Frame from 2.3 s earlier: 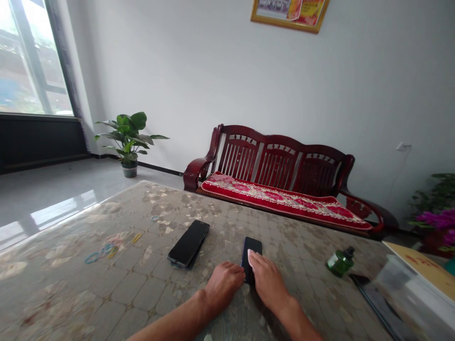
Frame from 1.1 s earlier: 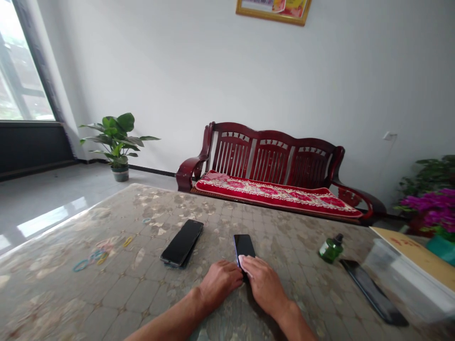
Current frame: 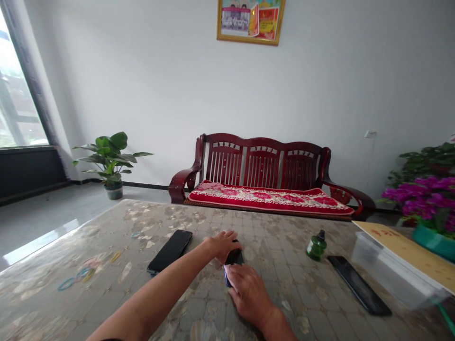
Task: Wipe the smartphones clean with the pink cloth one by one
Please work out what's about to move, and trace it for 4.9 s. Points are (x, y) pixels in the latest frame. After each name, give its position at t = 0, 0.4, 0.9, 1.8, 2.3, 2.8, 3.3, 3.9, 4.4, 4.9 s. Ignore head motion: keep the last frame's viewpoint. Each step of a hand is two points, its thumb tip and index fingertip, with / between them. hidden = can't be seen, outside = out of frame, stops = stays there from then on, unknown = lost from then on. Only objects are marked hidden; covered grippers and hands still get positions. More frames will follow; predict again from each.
blue-edged smartphone: (234, 262) (233, 259) (232, 263) (228, 264) (229, 263) (229, 263) (230, 261) (230, 257) stops
pink cloth: (227, 271) (243, 258) (240, 260) (240, 250) (243, 251) (244, 258) (249, 256) (247, 250) (245, 245) (239, 245)
left hand: (224, 267)/(241, 252) (222, 270)/(224, 252) (217, 278)/(223, 256) (220, 279)/(223, 257) (219, 278)/(223, 257) (218, 276)/(222, 259) (221, 276)/(224, 262) (224, 266)/(225, 262) (224, 255)/(223, 260) (223, 256)/(223, 260)
right hand: (234, 289)/(224, 270) (249, 268)/(238, 257) (248, 275)/(235, 260) (244, 260)/(236, 248) (247, 262)/(239, 250) (249, 269)/(240, 256) (255, 267)/(245, 255) (253, 262)/(244, 248) (250, 259)/(242, 242) (248, 260)/(239, 244)

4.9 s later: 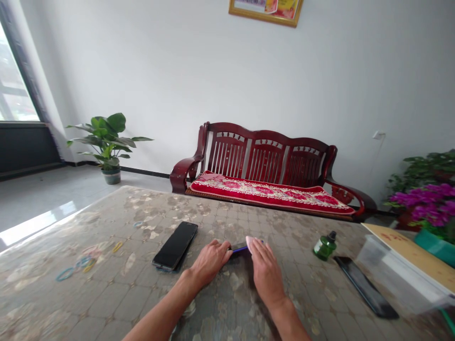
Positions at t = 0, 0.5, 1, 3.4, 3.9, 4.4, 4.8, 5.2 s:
blue-edged smartphone: (238, 249) (239, 250) (242, 251) (360, 279) (362, 280) (363, 282) stops
pink cloth: (249, 242) (259, 249) (270, 256) stops
left hand: (231, 252)/(230, 255) (231, 253)/(229, 256) (233, 261)/(231, 258) (240, 280)/(246, 277) (240, 284)/(247, 282) (240, 284)/(248, 283) (219, 255)/(228, 246) (187, 242)/(185, 227)
right hand: (257, 257)/(248, 240) (259, 257)/(258, 245) (244, 251)/(242, 251) (361, 289)/(367, 275) unknown

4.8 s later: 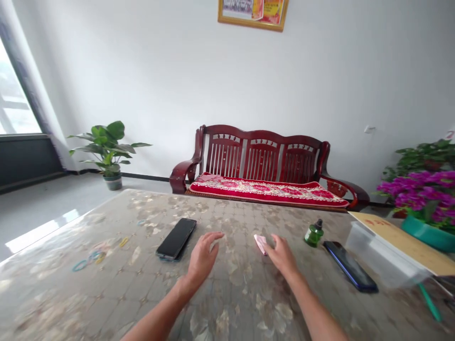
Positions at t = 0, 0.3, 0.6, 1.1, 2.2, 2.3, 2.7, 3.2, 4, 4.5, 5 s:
pink cloth: (261, 243) (260, 244) (258, 241) (261, 240) (265, 244) (265, 245) (267, 242) (267, 241) (242, 253) stops
black smartphone: (177, 237) (181, 236) (181, 236) (181, 237) hidden hidden (223, 238) (242, 256) (241, 260) stops
left hand: (216, 245)/(224, 236) (187, 235)/(185, 222) (186, 244)/(180, 227) (181, 241)/(179, 227) unknown
right hand: (264, 244)/(269, 236) (259, 252)/(260, 237) (260, 250)/(255, 237) (267, 243)/(261, 238) (271, 241)/(265, 238) (271, 241)/(265, 238) (270, 241)/(266, 235) (269, 244)/(264, 239) (246, 261)/(236, 253) (245, 263)/(236, 255) (246, 266)/(236, 253)

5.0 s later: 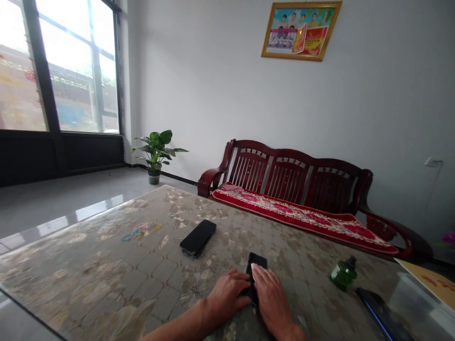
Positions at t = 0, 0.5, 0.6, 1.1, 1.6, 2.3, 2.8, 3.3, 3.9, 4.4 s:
pink cloth: (255, 269) (255, 257) (255, 258) (252, 255) (252, 254) (256, 250) (258, 249) (259, 253) stops
left hand: (249, 306)/(253, 293) (251, 305)/(253, 300) (250, 305)/(253, 300) (250, 307)/(253, 302) (251, 302)/(255, 298) (252, 297)/(256, 272) stops
right hand: (259, 284)/(250, 267) (257, 269)/(250, 256) (258, 273)/(250, 259) (256, 272)/(248, 257) (257, 265)/(249, 253) (259, 262)/(252, 249) (261, 262)/(253, 250) (264, 265)/(256, 254) stops

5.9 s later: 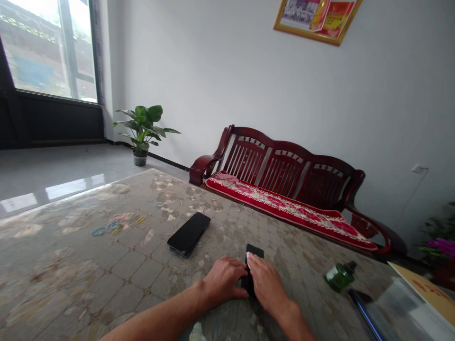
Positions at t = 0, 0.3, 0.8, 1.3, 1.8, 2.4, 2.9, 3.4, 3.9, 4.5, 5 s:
pink cloth: (250, 257) (249, 245) (251, 244) (257, 252) (256, 254) (249, 264) (249, 268) (250, 266) (255, 264) (247, 265) (248, 258)
left hand: (250, 297)/(249, 281) (246, 299)/(248, 281) (245, 298)/(247, 281) (245, 297)/(247, 281) (244, 296)/(247, 279) (235, 280)/(249, 273) (247, 261)/(265, 262) (232, 269)/(242, 249) (233, 279)/(233, 256) stops
right hand: (254, 268)/(245, 255) (253, 258)/(246, 245) (255, 258)/(247, 244) (262, 267)/(253, 251) (260, 270)/(250, 254) (255, 281)/(245, 263) (254, 285)/(244, 263) (255, 283)/(244, 264) (257, 283)/(248, 263) (256, 285)/(244, 264) (255, 273)/(245, 257)

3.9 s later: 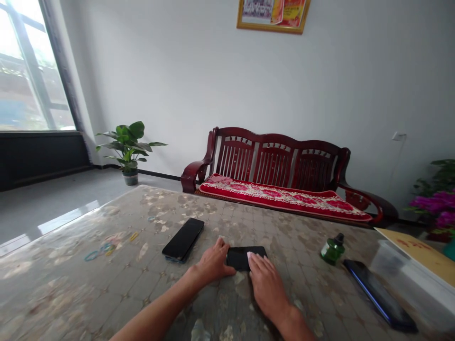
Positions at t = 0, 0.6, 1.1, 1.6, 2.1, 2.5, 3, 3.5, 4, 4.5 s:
pink cloth: (251, 256) (244, 258) (244, 251) (238, 246) (233, 250) (246, 250) (257, 245) (262, 257) (262, 255) (259, 249)
right hand: (255, 272)/(245, 256) (254, 275)/(241, 257) (252, 264)/(241, 251) (245, 259)/(236, 246) (241, 263)/(231, 249) (252, 262)/(242, 249) (263, 255)/(254, 244) (271, 273)/(259, 256) (270, 269)/(257, 254) (267, 261)/(254, 247)

